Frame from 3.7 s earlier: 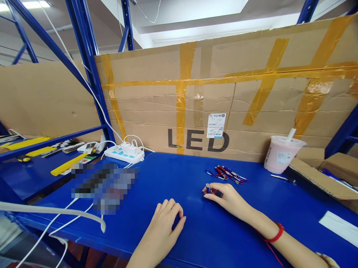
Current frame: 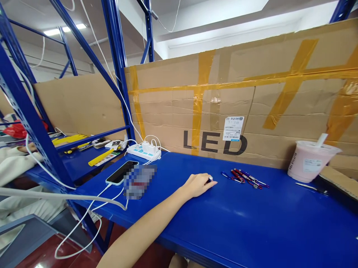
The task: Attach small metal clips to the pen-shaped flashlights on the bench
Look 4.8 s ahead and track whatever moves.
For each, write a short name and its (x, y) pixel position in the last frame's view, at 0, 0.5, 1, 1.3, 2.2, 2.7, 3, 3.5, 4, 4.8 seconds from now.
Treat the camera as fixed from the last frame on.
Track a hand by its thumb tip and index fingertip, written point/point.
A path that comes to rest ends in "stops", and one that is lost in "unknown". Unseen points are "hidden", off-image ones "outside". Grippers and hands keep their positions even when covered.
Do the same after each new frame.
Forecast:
blue pen-shaped flashlight: (209, 179) (209, 180) (208, 179) (207, 178) (206, 176) (205, 175) (205, 176) (207, 172) stops
left hand: (217, 182)/(211, 185) (216, 182)/(211, 185) (215, 181)/(209, 183) (214, 181)/(208, 181) (213, 179)/(209, 179) (209, 177)/(208, 177) (206, 175)/(209, 176) (210, 173)/(208, 173) stops

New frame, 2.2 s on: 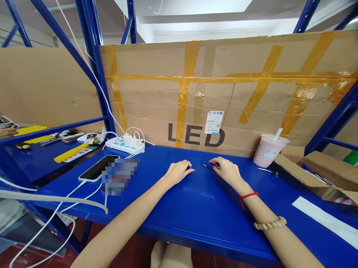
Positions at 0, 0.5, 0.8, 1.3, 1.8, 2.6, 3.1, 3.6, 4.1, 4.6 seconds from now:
small metal clip: hidden hidden hidden hidden hidden hidden hidden (227, 171) (224, 172) (208, 172)
left hand: (194, 169)/(191, 169) (191, 167)/(190, 168) (189, 166)/(191, 167) (192, 164)/(190, 164) (193, 164)/(190, 166) (193, 164)/(190, 166) (190, 162)/(191, 161) (188, 162)/(189, 159) (190, 165)/(190, 164) (192, 166)/(191, 162)
right hand: (215, 166)/(210, 164) (217, 166)/(213, 165) (215, 168)/(211, 166) (214, 169)/(211, 168) (219, 161)/(218, 161) (237, 158)/(235, 159) (227, 170)/(230, 172) (226, 171)/(229, 174) (223, 172)/(227, 175) (208, 170)/(209, 172)

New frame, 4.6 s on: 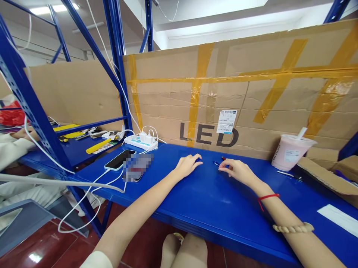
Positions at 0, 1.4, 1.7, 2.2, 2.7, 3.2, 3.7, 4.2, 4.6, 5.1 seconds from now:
blue pen-shaped flashlight: (199, 159) (208, 165) (210, 168) (208, 167) (205, 160) (207, 162) (208, 164) stops
small metal clip: (219, 169) (212, 164) (214, 169) (211, 168) (211, 165) (210, 161) (210, 164) stops
left hand: (203, 162)/(202, 158) (209, 166)/(212, 167) (211, 169)/(213, 170) (210, 169)/(212, 169) (206, 161)/(208, 161) (207, 162)/(208, 162) (208, 164)/(208, 164) (207, 166)/(209, 167) stops
right hand: (220, 167)/(220, 170) (212, 164)/(213, 166) (213, 168)/(214, 171) (210, 168)/(213, 176) (213, 163)/(213, 161) (213, 162)/(212, 162) (213, 164)/(211, 164) (211, 165)/(210, 167) stops

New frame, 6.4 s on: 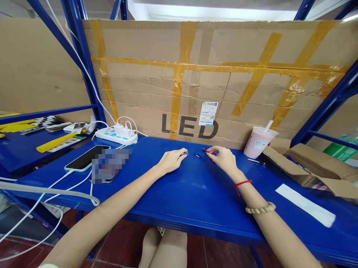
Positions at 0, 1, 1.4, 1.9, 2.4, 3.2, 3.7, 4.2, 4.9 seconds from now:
blue pen-shaped flashlight: (184, 154) (190, 157) (190, 159) (191, 160) (192, 160) (189, 161) (191, 160) (191, 161) (189, 162)
left hand: (186, 154)/(188, 154) (190, 159)/(194, 158) (191, 161)/(194, 160) (192, 164)/(195, 161) (192, 163)/(195, 159) (190, 163)/(193, 161) (191, 162)/(193, 161) (192, 164)/(194, 162) (191, 164)/(191, 164)
right hand: (209, 153)/(208, 153) (194, 158)/(194, 158) (193, 160)/(194, 159) (193, 160)/(194, 160) (194, 160)/(196, 160) (192, 161)/(194, 165) (193, 160)/(194, 161) (193, 161)/(196, 166) (192, 160)/(195, 169)

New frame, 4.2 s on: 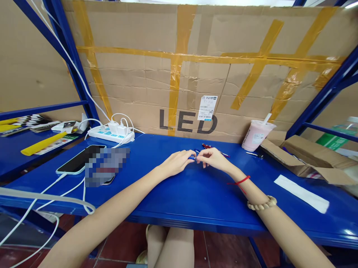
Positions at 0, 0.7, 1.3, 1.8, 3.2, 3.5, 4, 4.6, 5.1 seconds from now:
left hand: (193, 161)/(196, 158) (192, 161)/(193, 161) (188, 155)/(194, 154) (192, 157)/(196, 159) (190, 160)/(194, 161) (191, 160)/(196, 159) (188, 155)/(190, 155) (189, 157)/(191, 158) (191, 160)/(193, 161)
right hand: (195, 157)/(198, 162) (194, 157)/(197, 165) (190, 157)/(192, 168) (195, 157)/(195, 157) (192, 159)/(196, 167) (191, 157)/(196, 167) (193, 155)/(193, 155) (195, 154)/(193, 155) (196, 155)/(195, 158)

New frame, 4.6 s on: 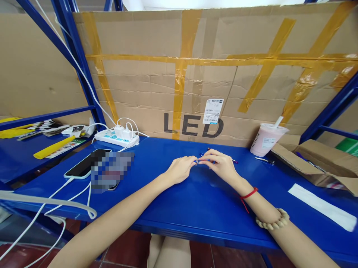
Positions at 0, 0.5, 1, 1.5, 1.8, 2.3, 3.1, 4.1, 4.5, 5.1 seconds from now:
left hand: (195, 163)/(197, 164) (196, 166)/(199, 167) (196, 167)/(199, 166) (191, 159)/(194, 157) (192, 159)/(195, 158) (195, 162)/(198, 160) (196, 166)/(199, 165) stops

